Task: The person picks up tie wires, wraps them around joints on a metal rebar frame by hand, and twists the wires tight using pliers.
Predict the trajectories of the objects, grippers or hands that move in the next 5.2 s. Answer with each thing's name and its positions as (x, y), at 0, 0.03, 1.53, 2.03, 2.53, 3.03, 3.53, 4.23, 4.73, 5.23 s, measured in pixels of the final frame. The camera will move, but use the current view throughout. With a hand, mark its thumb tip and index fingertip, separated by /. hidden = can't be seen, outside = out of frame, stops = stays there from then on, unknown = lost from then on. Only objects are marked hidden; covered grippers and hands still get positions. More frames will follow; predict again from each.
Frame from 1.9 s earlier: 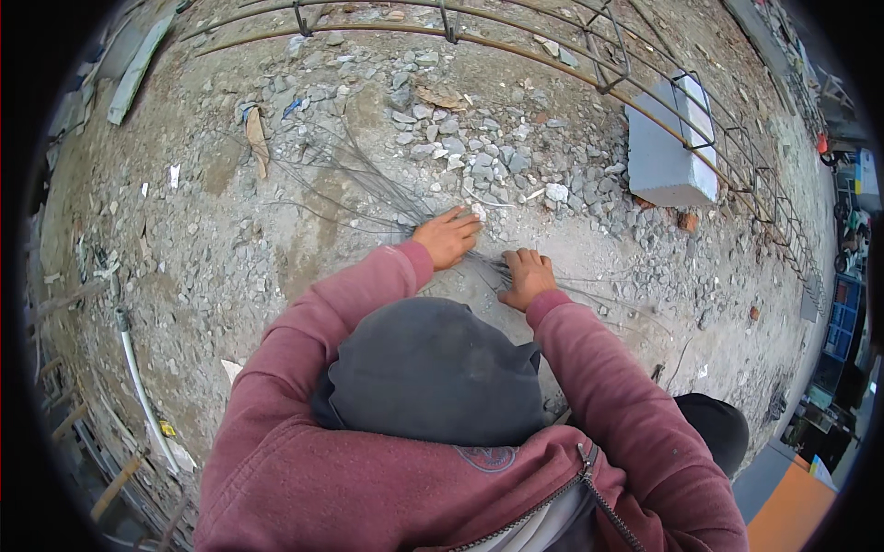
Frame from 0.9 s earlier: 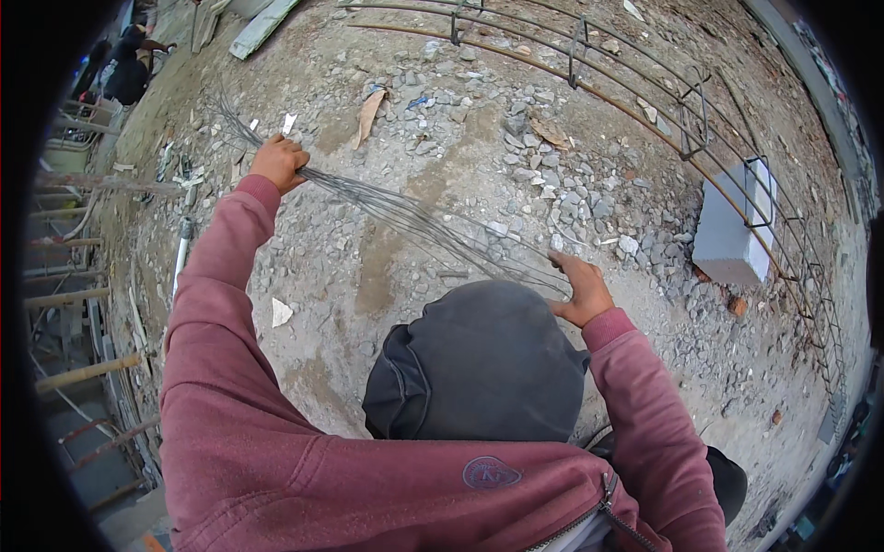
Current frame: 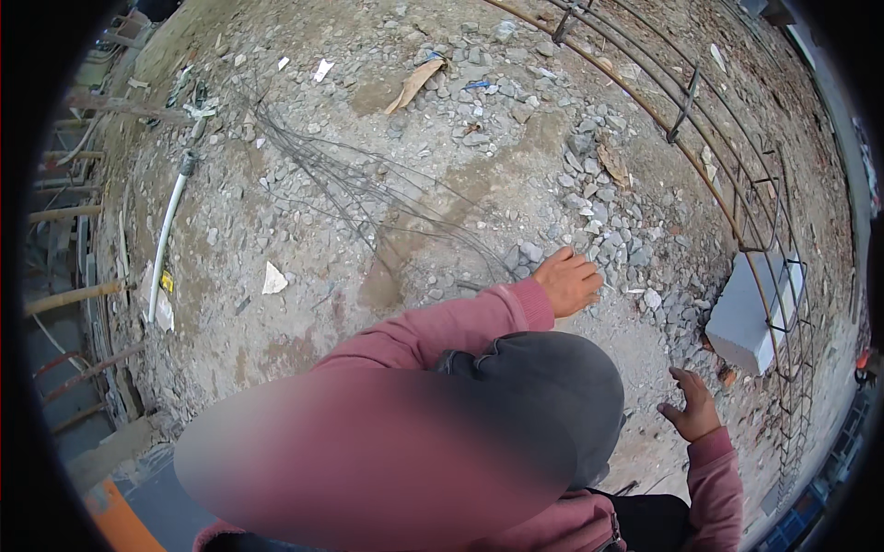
single strand of tie wire: hidden hidden (721, 418) (769, 422) (732, 460) hidden (616, 333) (599, 247) (598, 238) (595, 252)
left hand: (572, 291)/(574, 275) (577, 291)/(577, 271) (673, 114)/(655, 86) (683, 83)/(671, 52) (843, 414)/(836, 412) unknown
right hand: (677, 407)/(690, 372) (668, 402)/(679, 365) (797, 513)/(795, 506) (771, 435)/(771, 429) (816, 420)/(818, 406) unknown

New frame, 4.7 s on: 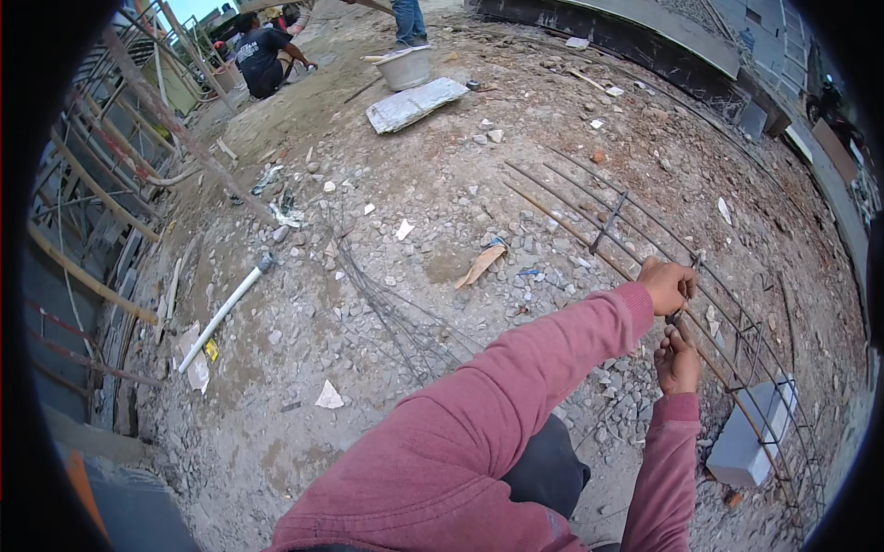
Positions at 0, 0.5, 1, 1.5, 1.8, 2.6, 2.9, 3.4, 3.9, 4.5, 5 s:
single strand of tie wire: (610, 400) (607, 411) (601, 430) (605, 436) (605, 432) (604, 420) (621, 432) (691, 330) (700, 293) (799, 368) (689, 498)
left hand: (682, 309)/(688, 296) (667, 312)/(679, 296) (666, 314)/(681, 286) (667, 295)/(676, 282) (667, 297)/(668, 294) (682, 287)/(679, 283) (680, 298)/(682, 292) (679, 308)/(680, 303) (683, 312)/(679, 307) (677, 310)/(684, 296) (640, 272)/(651, 257)
right hand: (675, 329)/(678, 318) (675, 325)/(679, 311) (673, 319)/(674, 307) (675, 319)/(676, 305) (674, 317)/(674, 306) (688, 296)/(677, 305) (685, 307)/(679, 316) (686, 326)/(690, 335) (697, 292)/(703, 295) (824, 407)/(819, 408) outside

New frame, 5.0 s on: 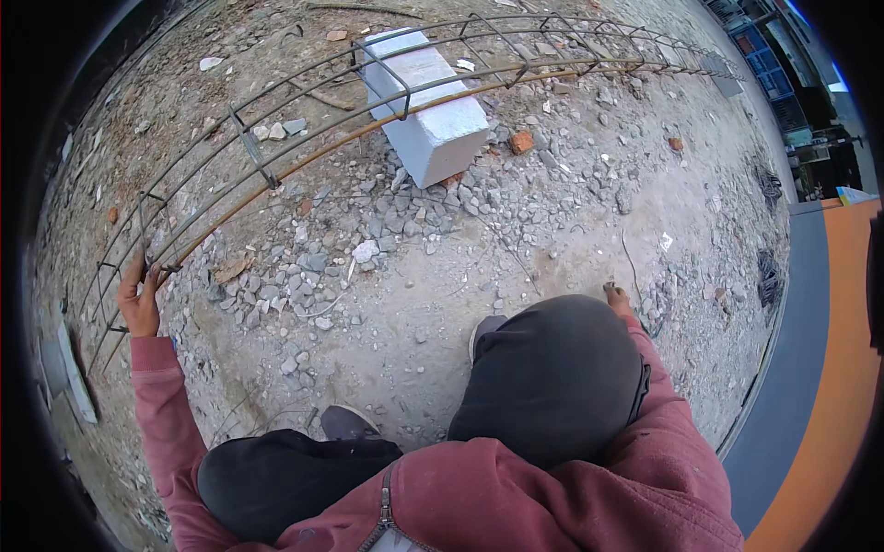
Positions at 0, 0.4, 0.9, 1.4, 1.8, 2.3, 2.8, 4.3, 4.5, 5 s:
single strand of tie wire: (470, 214) (394, 235) (249, 146) (220, 187) (191, 171) (167, 208) (206, 231) (153, 187) (158, 202) (158, 178)
pliers with red and yellow handles: (610, 291) (616, 312) (543, 256) (217, 80) (150, 194) (142, 211) (189, 248) (179, 221) (184, 231) (204, 200)
left hand: (153, 269)/(143, 249) (153, 281)/(141, 254) (173, 264)/(151, 239) (173, 249)/(156, 232) (175, 244)/(165, 227) stops
right hand: (590, 308)/(605, 285) (598, 323)/(622, 309) (601, 272)/(610, 265) (250, 52)/(205, 55) (168, 193)/(121, 185) (137, 210)/(113, 202) (184, 278)/(194, 244) (183, 258)/(193, 223) (196, 282)/(187, 228) (216, 233)/(228, 216)

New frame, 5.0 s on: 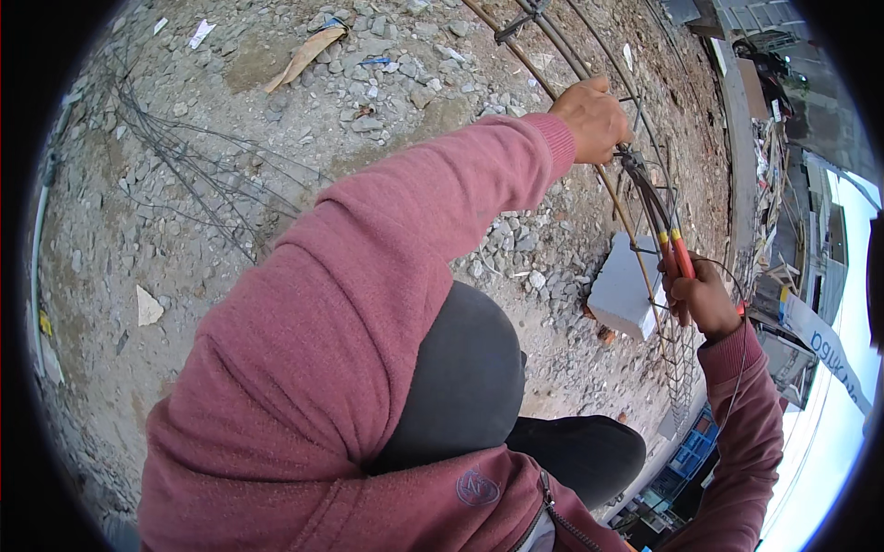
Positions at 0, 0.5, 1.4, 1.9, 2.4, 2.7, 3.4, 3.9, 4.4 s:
single strand of tie wire: (725, 273) (702, 291) (613, 282) (579, 281) (568, 338) (562, 367) (541, 335) (582, 343) (645, 352)
pliers with red and yellow handles: (666, 232) (645, 238) (614, 239) (608, 251) (597, 240) (600, 242) (546, 234) (547, 238) (487, 206)
left hand: (602, 151)/(620, 139) (610, 155)/(644, 141) (616, 258)/(621, 250) (592, 252)/(597, 248) (586, 249)/(595, 248) (603, 214)/(634, 167) (572, 227)/(564, 217) (532, 160)/(535, 194) (517, 170)/(503, 178)
right hand: (679, 289)/(666, 270) (648, 272)/(629, 274) (634, 273)/(589, 269) (587, 305)/(586, 297) (562, 306)/(568, 290) (597, 314)/(563, 287) (556, 308)/(550, 268) (590, 362)/(582, 364) (643, 364)/(634, 363)

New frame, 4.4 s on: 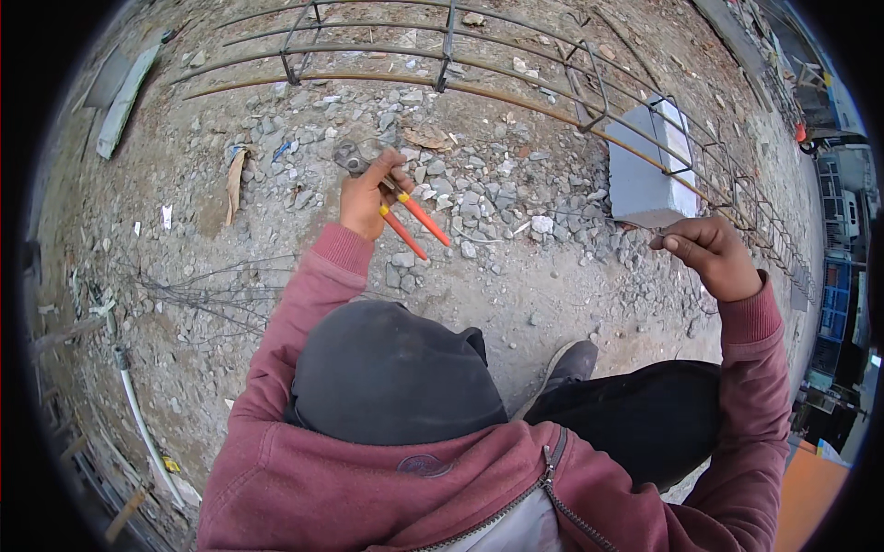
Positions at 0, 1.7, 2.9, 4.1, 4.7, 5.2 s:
single strand of tie wire: (652, 240) (617, 123) (498, 200) (488, 29) outside outside
pliers with red and yellow handles: (392, 201) (445, 252) stops
left hand: (395, 155)/(406, 166) outside (442, 26)/(445, 12) (457, 7)/(461, 6) stops
right hand: (656, 257)/(648, 262) (596, 64)/(577, 61) (458, 32)/(455, 25) (477, 28)/(485, 33) outside outside

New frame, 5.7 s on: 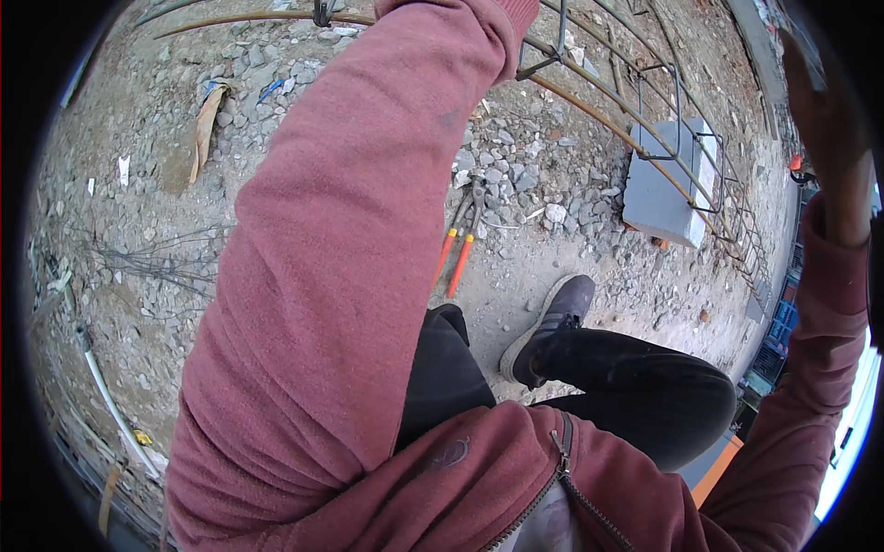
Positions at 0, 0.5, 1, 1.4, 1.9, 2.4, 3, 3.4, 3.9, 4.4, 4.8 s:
single strand of tie wire: outside outside hidden hidden hidden (771, 117) (765, 31) hidden hidden hidden hidden
pliers with red and yellow handles: (461, 235) (470, 240) (501, 243) (721, 168) outside outside outside outside outside outside outside
right hand: (699, 117)/(706, 100) (427, 254)/(483, 224) (493, 270)/(506, 242) (724, 223)/(717, 199) outside outside outside (726, 30)/(712, 31) (723, 4)/outside (720, 5)/outside outside

